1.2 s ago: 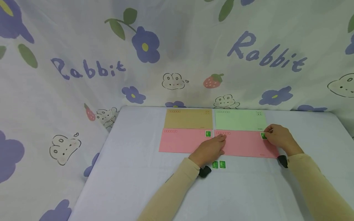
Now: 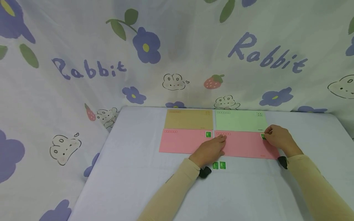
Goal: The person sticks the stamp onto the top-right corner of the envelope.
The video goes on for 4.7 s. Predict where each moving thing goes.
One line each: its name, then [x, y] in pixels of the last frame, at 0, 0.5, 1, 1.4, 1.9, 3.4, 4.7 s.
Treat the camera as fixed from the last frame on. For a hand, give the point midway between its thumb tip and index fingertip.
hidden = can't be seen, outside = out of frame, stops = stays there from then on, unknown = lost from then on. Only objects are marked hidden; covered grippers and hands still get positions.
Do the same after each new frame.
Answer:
right hand: [263, 135] [263, 135] [262, 135] [263, 135] [264, 134] [243, 137] [224, 150]

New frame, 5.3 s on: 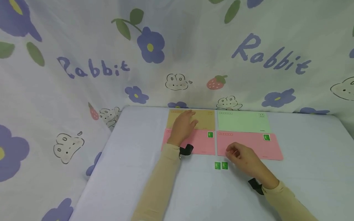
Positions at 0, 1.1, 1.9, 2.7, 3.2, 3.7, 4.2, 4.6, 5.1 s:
left hand: [191, 117] [186, 116] [185, 119] stops
right hand: [222, 155] [219, 162] [221, 166] stops

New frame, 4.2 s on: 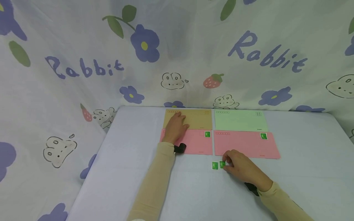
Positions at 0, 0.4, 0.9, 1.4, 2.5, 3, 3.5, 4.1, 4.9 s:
green postage stamp: [222, 165] [223, 164] [223, 163] [223, 162] [222, 161] [223, 161] [223, 161] [226, 158] [230, 153]
right hand: [219, 167] [218, 166] [218, 166] [219, 165] [219, 163] [219, 162] [219, 163] [221, 163] [224, 156]

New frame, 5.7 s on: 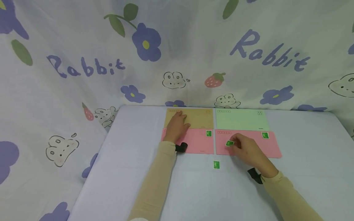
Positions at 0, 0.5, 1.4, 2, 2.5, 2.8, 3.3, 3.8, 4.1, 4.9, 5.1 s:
green postage stamp: [230, 144] [228, 140] [226, 133] [224, 128] [222, 125] [221, 121] [219, 117] [215, 115] [213, 115] [210, 113] [210, 114]
right hand: [226, 145] [226, 143] [223, 134] [221, 129] [220, 124] [219, 121] [215, 117] [212, 115] [210, 114] [207, 113] [206, 113]

